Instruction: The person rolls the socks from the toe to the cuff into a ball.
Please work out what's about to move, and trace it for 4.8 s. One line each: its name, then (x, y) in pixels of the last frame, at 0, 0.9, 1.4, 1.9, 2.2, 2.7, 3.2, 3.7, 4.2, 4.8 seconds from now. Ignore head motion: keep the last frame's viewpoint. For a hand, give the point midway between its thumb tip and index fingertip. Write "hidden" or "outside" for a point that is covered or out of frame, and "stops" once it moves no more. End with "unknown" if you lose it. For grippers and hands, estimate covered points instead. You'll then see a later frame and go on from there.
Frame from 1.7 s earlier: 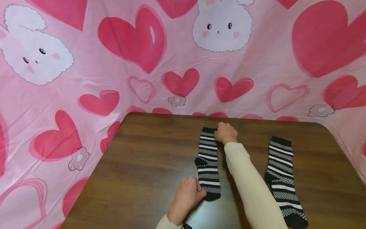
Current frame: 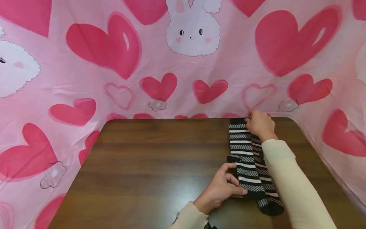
black and white striped sock: (243, 158) (261, 164) (260, 167) stops
left hand: (243, 182) (265, 189) (263, 192) (263, 195) (262, 195) (267, 197) (268, 212) (270, 212) (265, 200) (269, 200)
right hand: (248, 120) (270, 128) (268, 135) (267, 138) (266, 138) (271, 142) (283, 210) (283, 213) (278, 200) (271, 194)

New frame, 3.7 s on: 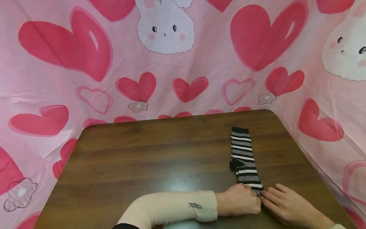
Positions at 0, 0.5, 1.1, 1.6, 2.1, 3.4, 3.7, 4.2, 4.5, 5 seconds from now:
left hand: (254, 205) (249, 194) (253, 193) (249, 197) (250, 195) (245, 187) (243, 187) (243, 189) (242, 184) (243, 180)
right hand: (266, 206) (261, 193) (254, 187) (257, 193) (258, 193) (251, 182) (252, 187) (251, 190) (251, 188) (251, 183)

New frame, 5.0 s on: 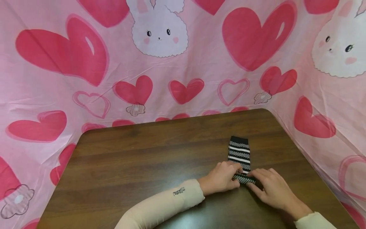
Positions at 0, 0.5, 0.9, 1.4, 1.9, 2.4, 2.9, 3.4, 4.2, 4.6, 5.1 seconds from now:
black and white striped sock: (240, 162) (241, 164) (241, 162) (241, 162) (241, 162) (241, 167) (240, 170) (240, 169) (244, 169) stops
black and white striped sock: (245, 179) (242, 178) (243, 178) (243, 179) (243, 179) (243, 177) (241, 177) (241, 173) stops
right hand: (249, 182) (247, 177) (247, 176) (246, 184) (245, 182) (245, 182) (246, 178) (246, 174) (249, 173) (245, 181) (244, 184)

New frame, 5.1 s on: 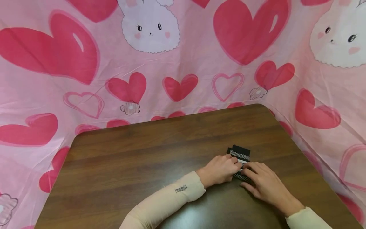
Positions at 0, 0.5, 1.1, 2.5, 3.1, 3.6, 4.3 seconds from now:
black and white striped sock: (242, 165) (239, 172) (233, 173) (236, 169) (225, 161) (222, 155) (222, 152)
black and white striped sock: (241, 171) (240, 174) (233, 174) (236, 169) (225, 163) (222, 156) (222, 153)
left hand: (237, 171) (234, 174) (227, 169) (232, 172) (223, 163) (217, 154) (218, 151)
right hand: (242, 180) (243, 178) (237, 171) (237, 172) (232, 158) (228, 154) (227, 152)

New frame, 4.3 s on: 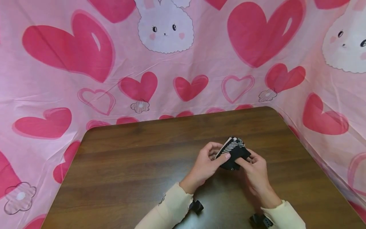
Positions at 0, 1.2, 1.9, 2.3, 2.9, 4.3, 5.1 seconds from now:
black and white striped sock: (232, 153) (227, 173) (216, 171) (215, 171) (221, 165) (230, 149) (214, 154)
black and white striped sock: (232, 155) (227, 171) (217, 170) (216, 169) (221, 164) (230, 149) (214, 154)
left hand: (228, 152) (226, 152) (221, 159) (214, 155) (215, 162) (218, 174) (208, 148)
right hand: (236, 153) (228, 174) (223, 166) (221, 168) (227, 166) (236, 147) (220, 153)

